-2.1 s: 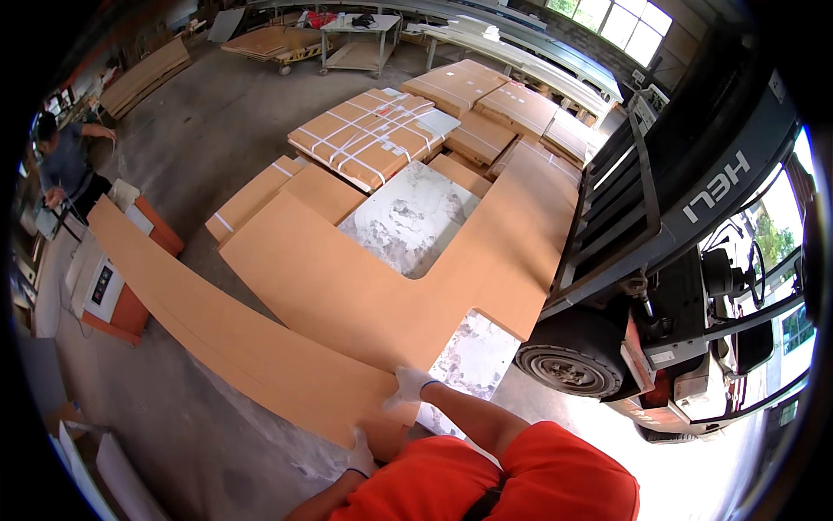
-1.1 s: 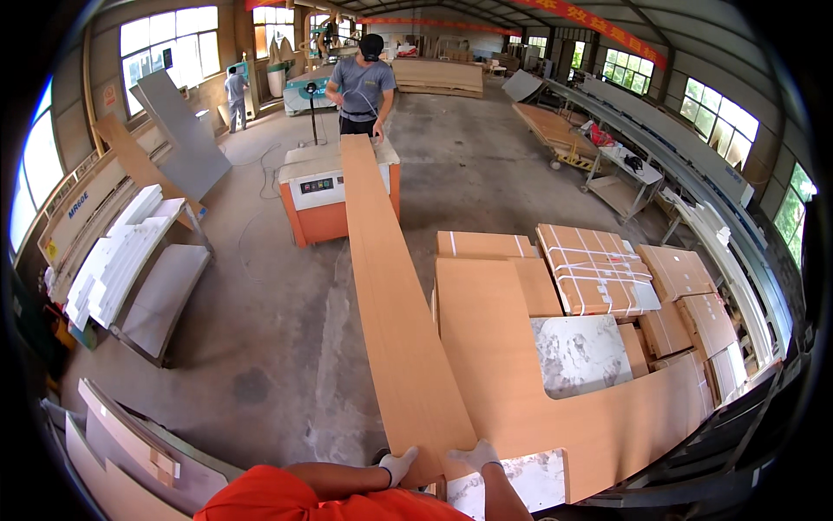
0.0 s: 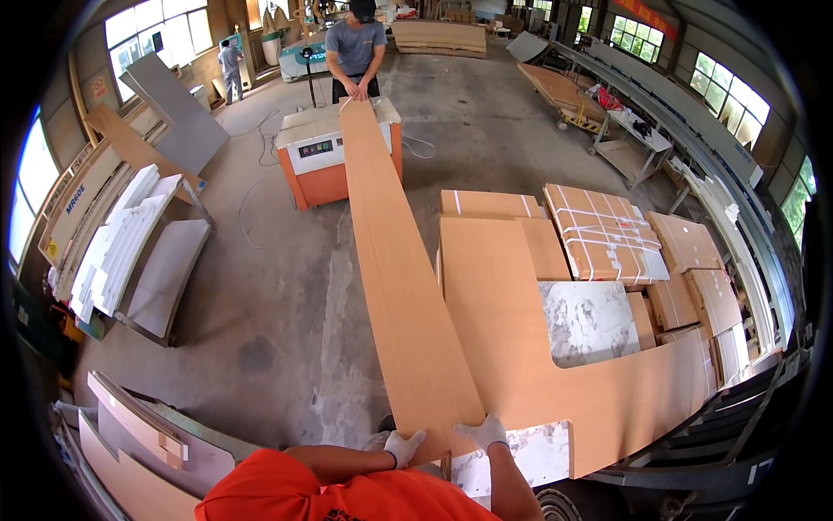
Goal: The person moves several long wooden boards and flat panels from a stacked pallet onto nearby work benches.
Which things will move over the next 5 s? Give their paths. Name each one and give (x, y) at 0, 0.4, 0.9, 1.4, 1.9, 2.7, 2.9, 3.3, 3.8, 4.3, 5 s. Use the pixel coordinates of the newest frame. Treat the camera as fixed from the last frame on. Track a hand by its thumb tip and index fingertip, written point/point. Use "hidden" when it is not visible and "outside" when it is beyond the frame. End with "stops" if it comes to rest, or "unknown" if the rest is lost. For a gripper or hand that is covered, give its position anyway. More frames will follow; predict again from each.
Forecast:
long tan cardboard-wrapped board: (391, 263) (390, 264) (388, 258) (389, 251) (386, 248) (376, 236) (365, 229) (357, 199) (356, 160) (356, 126) (353, 103)
left hand: (425, 433)/(413, 438) (425, 434)/(414, 439) (425, 434)/(416, 437) (427, 433)/(415, 438) (426, 430)/(417, 434) (401, 435)/(397, 437) (378, 416)/(377, 419) (355, 350)/(350, 356) (353, 266)/(344, 276) (361, 200)/(352, 211) (349, 146)/(345, 156)
right hand: (457, 430)/(486, 419) (458, 431)/(484, 420) (458, 430)/(487, 420) (459, 429)/(486, 421) (459, 428)/(483, 420) (438, 433)/(459, 423) (415, 416)/(434, 410) (388, 347)/(403, 350) (376, 256)/(394, 266) (385, 194)/(397, 200) (380, 152)/(378, 158)

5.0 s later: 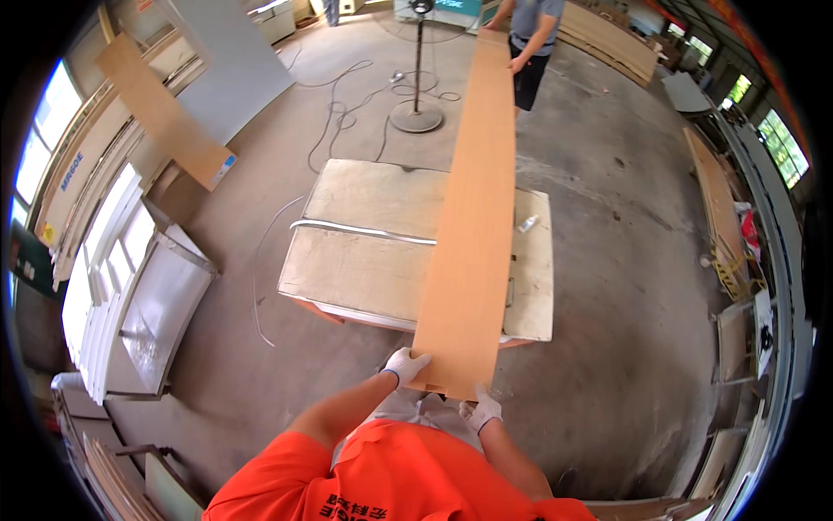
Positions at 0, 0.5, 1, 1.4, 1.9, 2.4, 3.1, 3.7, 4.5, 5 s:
long tan cardboard-wrapped board: (482, 163) (487, 153) (485, 138) (485, 138) (485, 138) (485, 138) (487, 148) (486, 146) (486, 134) (486, 132)
white plastic packing strap: (358, 231) (360, 243) (319, 61) (472, 112) (439, 210) (460, 206) (532, 167) stops
left hand: (430, 357)/(417, 356) (298, 230)/(290, 245) (406, 132)/(413, 125) (385, 76)/(401, 59) (339, 185)/(321, 167) (364, 245)/(352, 246) (432, 299)/(424, 304) (434, 298)/(426, 303) (434, 300)/(427, 306) (429, 309)/(420, 319)
right hand: (481, 384)/(472, 391) (508, 341)/(502, 348) (431, 196)/(419, 170) (597, 243)/(597, 241) (510, 257)/(510, 258) (508, 257)/(509, 264) (489, 321)/(499, 332) stops

